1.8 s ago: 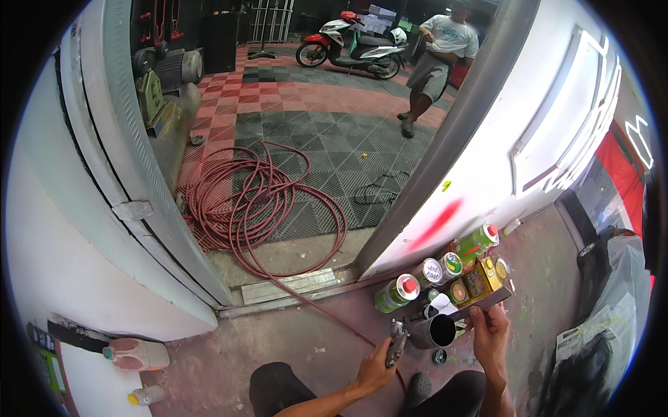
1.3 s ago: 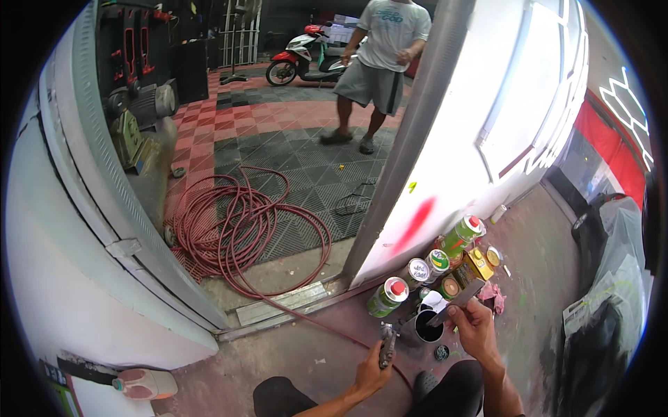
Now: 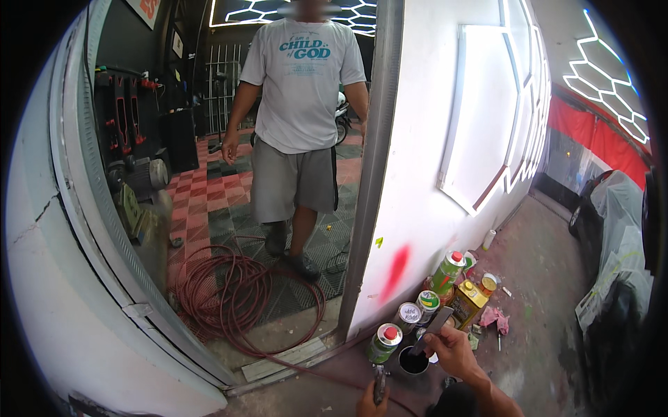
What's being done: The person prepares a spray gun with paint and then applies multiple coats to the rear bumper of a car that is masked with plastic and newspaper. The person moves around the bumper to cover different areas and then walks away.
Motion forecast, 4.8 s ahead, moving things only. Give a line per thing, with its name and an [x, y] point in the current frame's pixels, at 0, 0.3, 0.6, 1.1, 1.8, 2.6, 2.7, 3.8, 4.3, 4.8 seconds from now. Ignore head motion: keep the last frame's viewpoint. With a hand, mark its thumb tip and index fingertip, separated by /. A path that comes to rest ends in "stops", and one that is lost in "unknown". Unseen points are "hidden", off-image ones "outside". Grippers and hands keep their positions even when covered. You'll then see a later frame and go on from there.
metal spray gun with paint cup: [391, 372] [392, 372] [391, 371] [392, 371] [392, 371] [383, 370] [385, 369] [413, 379] [407, 372] [400, 368]
flat metal stirring stick: [432, 330] [433, 325] [433, 326] [426, 331] [426, 330] [422, 312] [424, 312] [455, 340] [496, 338] [490, 333]
left hand: [388, 394]/[373, 382] [388, 394]/[374, 381] [387, 396]/[375, 382] [385, 395]/[374, 383] [388, 396]/[373, 385] [385, 385]/[378, 377] [386, 385]/[379, 377] [409, 390]/[404, 386] [406, 384]/[400, 379] [401, 380]/[394, 376]
right hand: [428, 338]/[433, 344] [428, 331]/[433, 335] [431, 333]/[434, 336] [423, 339]/[422, 342] [422, 337]/[424, 342] [436, 331]/[440, 331] [439, 329]/[443, 328] [461, 341]/[461, 346] [497, 329]/[493, 329] [514, 314]/[506, 316]

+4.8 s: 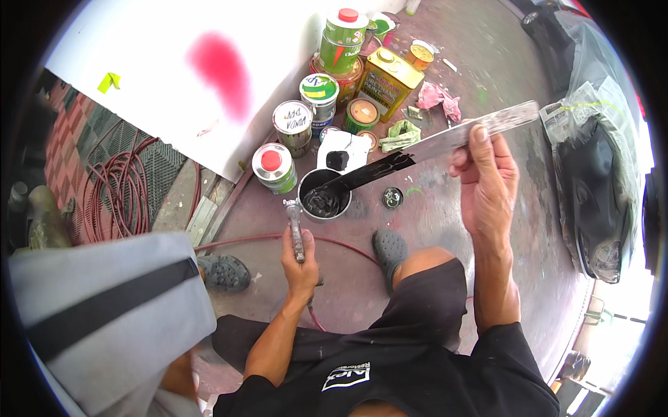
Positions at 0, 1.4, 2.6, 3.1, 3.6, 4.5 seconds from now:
metal spray gun with paint cup: [303, 212] [256, 242] [252, 249] [267, 238] [273, 238] [319, 213]
flat metal stirring stick: [433, 146] [313, 110] [469, 72] [402, 69] stops
round paint-stained cup lid: [391, 197] [391, 197] [391, 197] [391, 197] [392, 196] [421, 126]
left hand: [307, 233]/[299, 223] [269, 255]/[264, 250] [267, 260]/[264, 253] [281, 247]/[279, 245] [286, 243]/[291, 244] [332, 219]/[315, 202]
right hand: [482, 133]/[464, 131] [331, 106]/[327, 110] [480, 79]/[472, 77] [395, 85]/[392, 71] [382, 206]/[391, 181] [385, 178]/[421, 134]

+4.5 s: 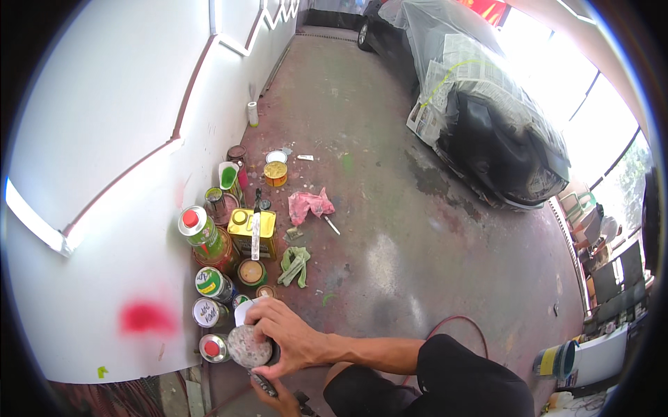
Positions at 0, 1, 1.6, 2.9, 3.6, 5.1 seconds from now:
metal spray gun with paint cup: [258, 373] outside [604, 365] [617, 353] hidden hidden
long red air hose: [457, 319] [457, 319] [457, 319] [457, 319] [457, 319] [579, 396]
left hand: [267, 374]/[252, 367] outside [603, 380]/[598, 376] unknown

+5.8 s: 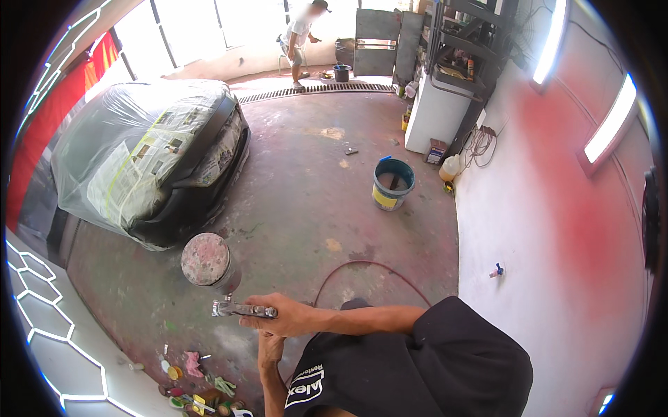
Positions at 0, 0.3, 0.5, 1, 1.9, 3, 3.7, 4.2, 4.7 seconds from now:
metal spray gun with paint cup: [225, 299] [212, 301] [204, 301] [208, 235] [165, 231] [161, 198] [180, 162] [214, 127] [223, 128]
round paint-stained cup lid: [206, 259] [186, 265] [174, 273] [183, 208] [145, 213] [156, 177] [171, 143] [211, 113] [227, 110]
long red air hose: [363, 262] [351, 252] [346, 239] [338, 210] [315, 210] [264, 187] stops
left hand: [287, 322]/[283, 311] [274, 318]/[266, 307] [268, 312]/[260, 303] [260, 267]/[254, 263] [207, 258]/[209, 256] [161, 241]/[171, 237] [162, 119]/[162, 98] [228, 75]/[244, 61] [241, 163]/[243, 165]
right hand: [244, 324]/[243, 316] [229, 320]/[228, 315] [225, 317]/[222, 313] [227, 245]/[221, 249] [178, 241]/[178, 242] [164, 209]/[167, 210] [186, 169]/[185, 176] [219, 133]/[218, 140] [224, 134]/[223, 139]

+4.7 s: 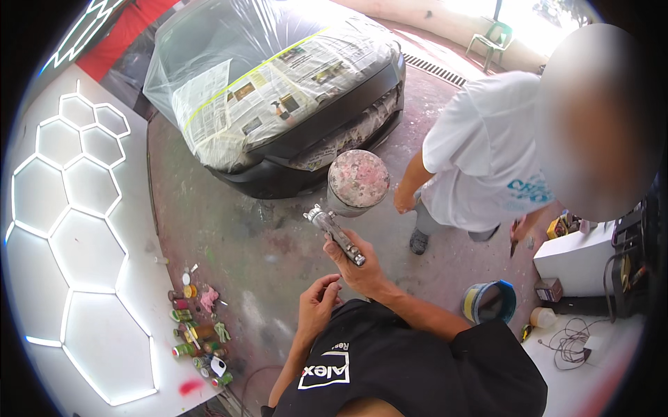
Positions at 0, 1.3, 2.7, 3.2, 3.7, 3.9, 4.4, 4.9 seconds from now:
metal spray gun with paint cup: [333, 220] [430, 180] [561, 118] [557, 86] [555, 64] [552, 57] stops
round paint-stained cup lid: [359, 178] [458, 164] [578, 120] [569, 86] [567, 65] [565, 58] [564, 57] [563, 53]
long red air hose: [254, 377] [254, 377] [533, 151] [552, 118] [547, 95] [545, 88] [540, 74] [530, 69]
left hand: [334, 283]/[338, 278] [375, 249]/[376, 238] [465, 101]/[459, 108] [469, 91]/[463, 97] [477, 77]/[474, 82] [483, 52]/[480, 55] [487, 45]/[483, 46] [485, 47]/[482, 50]
right hand: [326, 247]/[326, 238] [420, 200]/[426, 186] [555, 114]/[552, 120] [553, 83]/[552, 89] [551, 62]/[548, 66] [549, 54]/[547, 58] [549, 53]/[548, 57] [548, 49]/[547, 53]

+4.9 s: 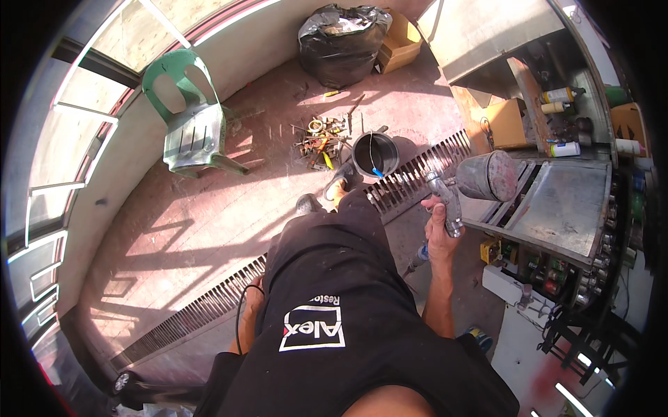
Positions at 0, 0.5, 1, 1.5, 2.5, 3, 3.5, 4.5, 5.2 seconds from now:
metal spray gun with paint cup: [453, 190] [455, 205] [463, 205] [397, 146] [347, 318] [327, 369] [322, 377] [420, 202] [427, 267]
round paint-stained cup lid: [503, 175] [511, 202] [513, 199] [422, 102] [328, 317] [296, 376] [294, 384] [422, 170] [427, 251]
left hand: [265, 275]/[265, 275] [242, 228]/[242, 229] [255, 214]/[254, 216] [279, 262]/[281, 264] [387, 311]/[390, 305] [386, 342]/[385, 335] [375, 350]/[374, 343] outside [486, 373]/[480, 354]
right hand: [440, 203]/[431, 200] [441, 217]/[433, 213] [449, 216]/[439, 213] [391, 169]/[386, 165] unknown

